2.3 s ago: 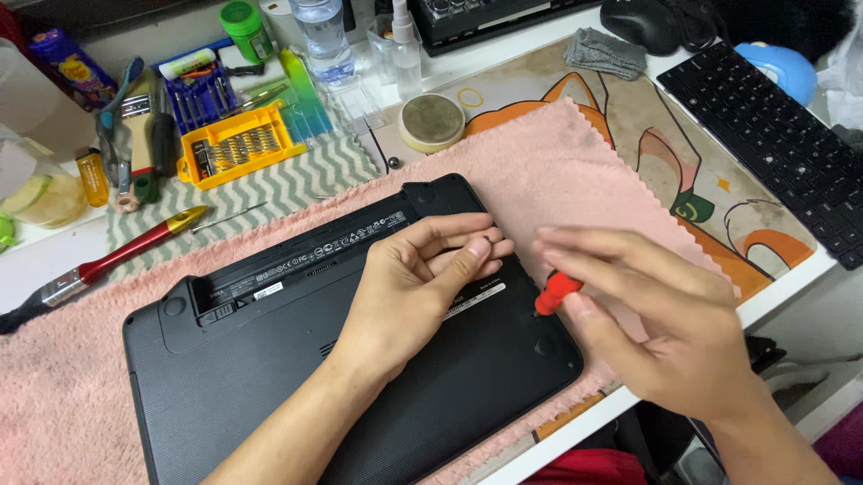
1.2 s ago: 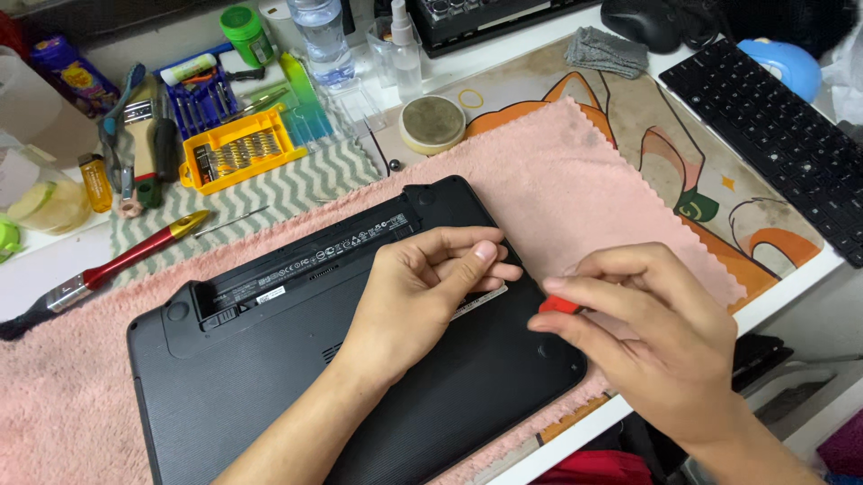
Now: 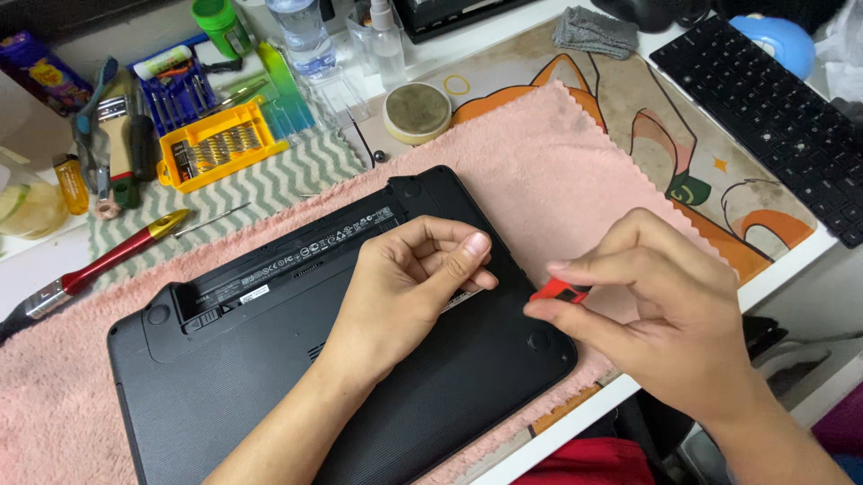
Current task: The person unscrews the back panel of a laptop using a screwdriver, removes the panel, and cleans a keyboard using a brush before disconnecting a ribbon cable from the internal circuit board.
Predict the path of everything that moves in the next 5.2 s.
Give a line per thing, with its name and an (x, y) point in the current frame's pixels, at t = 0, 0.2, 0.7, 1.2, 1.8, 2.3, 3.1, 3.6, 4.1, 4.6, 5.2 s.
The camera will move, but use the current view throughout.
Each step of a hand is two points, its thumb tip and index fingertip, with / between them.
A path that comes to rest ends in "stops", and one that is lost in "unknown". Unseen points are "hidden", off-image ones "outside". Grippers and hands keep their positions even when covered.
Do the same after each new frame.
red screwdriver: (558, 292) (545, 285) (550, 286) (545, 298) (548, 286) (530, 303) (648, 272) (658, 362) (642, 379) (637, 368) (626, 363)
left hand: (482, 247)/(487, 245) (483, 247)/(486, 245) (484, 248)/(487, 246) (483, 250)/(487, 247) (482, 249)/(486, 246) (483, 249)/(487, 245) (541, 326)/(528, 310) (596, 391)/(595, 376) (586, 381)/(581, 360) (591, 396)/(586, 356) (575, 404)/(579, 352)
right hand: (531, 312)/(551, 264) (548, 297)/(538, 255) (576, 280)/(539, 257) (538, 315)/(538, 279) (556, 286)/(536, 254) (535, 307)/(519, 288) (660, 269)/(659, 233) (677, 364)/(656, 340) (644, 395)/(633, 358) (634, 379)/(627, 342) (641, 365)/(621, 343)

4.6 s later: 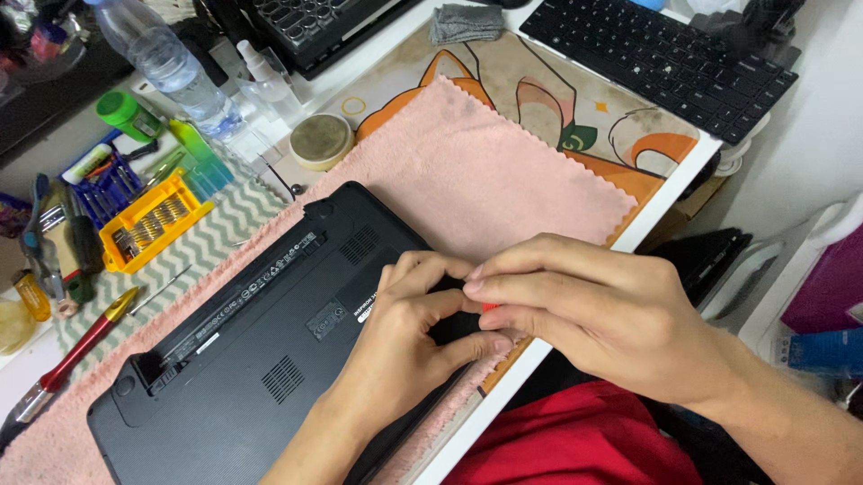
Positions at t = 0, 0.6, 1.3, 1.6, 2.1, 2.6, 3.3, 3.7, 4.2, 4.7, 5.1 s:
red screwdriver: (491, 309) (488, 307) (486, 303) (498, 293) (483, 298) (488, 298) (491, 301) (493, 300) (497, 309) (505, 284) (493, 303)
left hand: (508, 346)/(499, 313) (502, 358)/(494, 311) (502, 355)/(491, 305) (511, 333)/(484, 292) (481, 311)/(495, 282) (492, 317)/(493, 297) (498, 324)/(499, 293) (504, 339)/(506, 298) stops
right hand: (495, 318)/(473, 289) (503, 305)/(478, 291) (486, 325)/(474, 284) (463, 331)/(494, 278) (507, 283)/(471, 274) (470, 336)/(502, 283) (474, 350)/(494, 299) (497, 327)/(556, 304) (553, 312)/(499, 298) (571, 299)/(543, 321) (489, 341)/(548, 284)

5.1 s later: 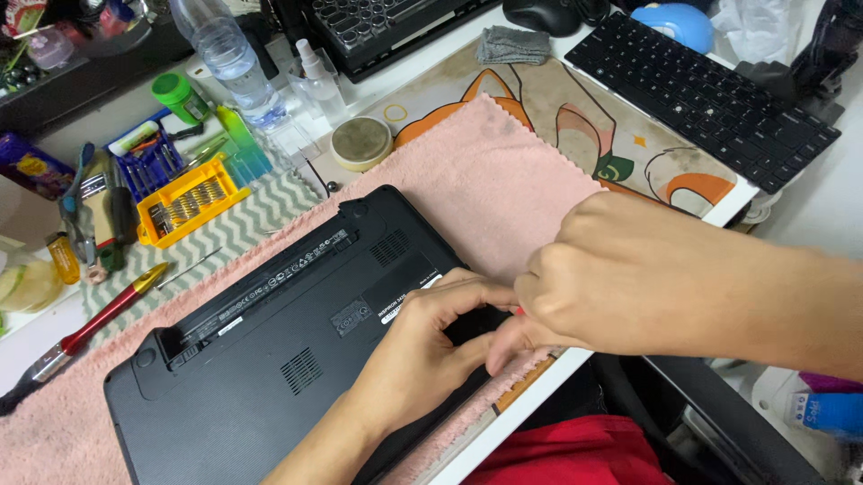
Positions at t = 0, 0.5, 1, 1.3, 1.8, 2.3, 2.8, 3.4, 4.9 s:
red screwdriver: (519, 311) hidden hidden hidden (528, 310) (526, 309) (525, 307) (529, 318) (447, 114)
left hand: (528, 343)/(531, 309) (528, 345)/(532, 307) (525, 343)/(532, 309) (523, 336)/(530, 317) (521, 338)/(533, 315) (532, 349)/(537, 313) (498, 332)/(509, 292) (442, 261)/(442, 254) (409, 376)/(413, 355)
right hand: (511, 348)/(576, 299) (508, 338)/(603, 292) (500, 338)/(592, 298) (604, 324)/(522, 308) (554, 325)/(547, 297) (513, 335)/(566, 293) (598, 301)/(568, 321) (529, 344)/(531, 316) (439, 159)/(435, 151)

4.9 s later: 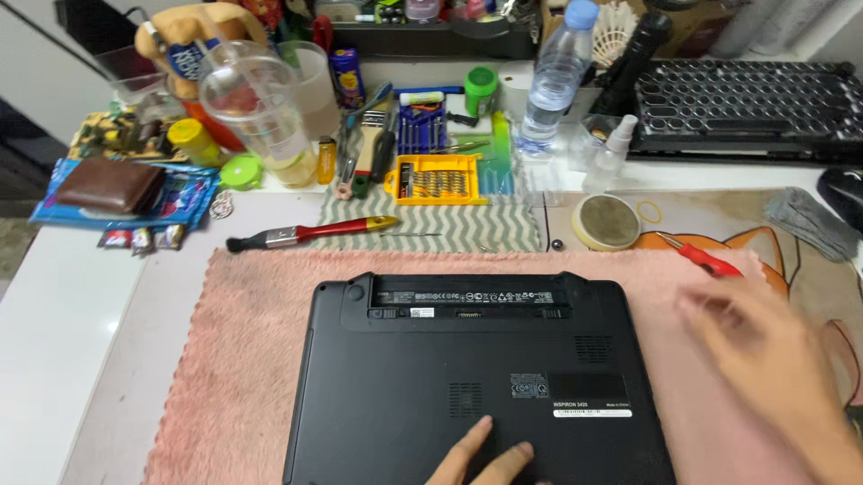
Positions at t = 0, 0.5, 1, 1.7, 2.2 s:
left hand: (533, 480)/(546, 464) (517, 478)/(539, 458) (525, 442)/(525, 420) outside outside
right hand: (683, 310)/(682, 299) (480, 252)/(485, 250) (493, 252)/(494, 252) (654, 361)/(636, 344) (709, 454)/(658, 426)

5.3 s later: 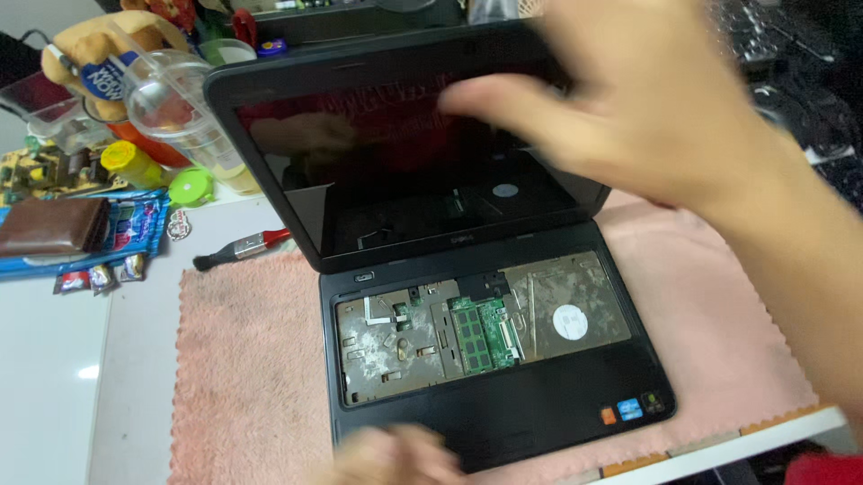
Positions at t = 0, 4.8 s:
black laptop: (465, 290) (438, 256)
left hand: (342, 411)/(393, 432) (562, 360)/(577, 361)
right hand: (521, 71)/outside (122, 336)/(114, 295)

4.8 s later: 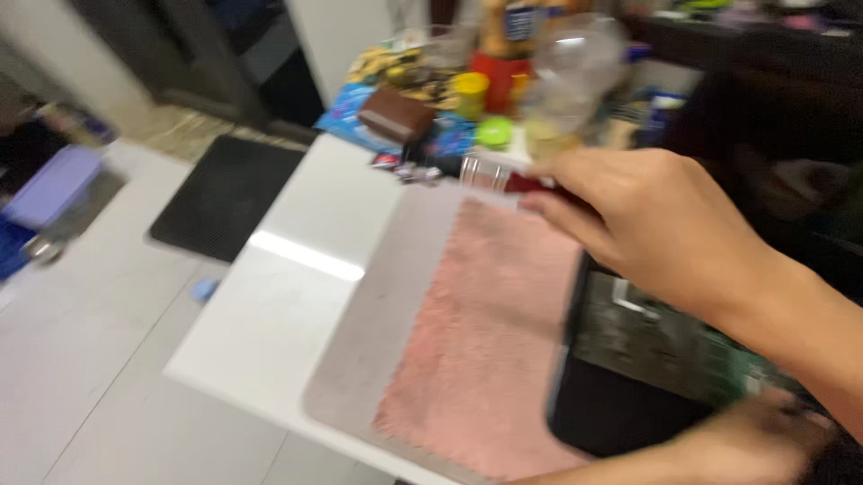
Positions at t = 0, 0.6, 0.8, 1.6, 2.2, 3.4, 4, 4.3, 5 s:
red and gold brush: (526, 183) outside outside outside outside outside outside outside outside
left hand: (836, 454)/(851, 466) (807, 432)/(803, 392) (847, 458)/(839, 410) (814, 453)/(807, 409) (841, 441)/(830, 391) (765, 444)/(730, 393) (831, 438)/(833, 388) (830, 436)/(828, 388) (851, 442)/(823, 386)
right hand: (534, 211)/(533, 180) outside outside outside outside outside outside outside outside

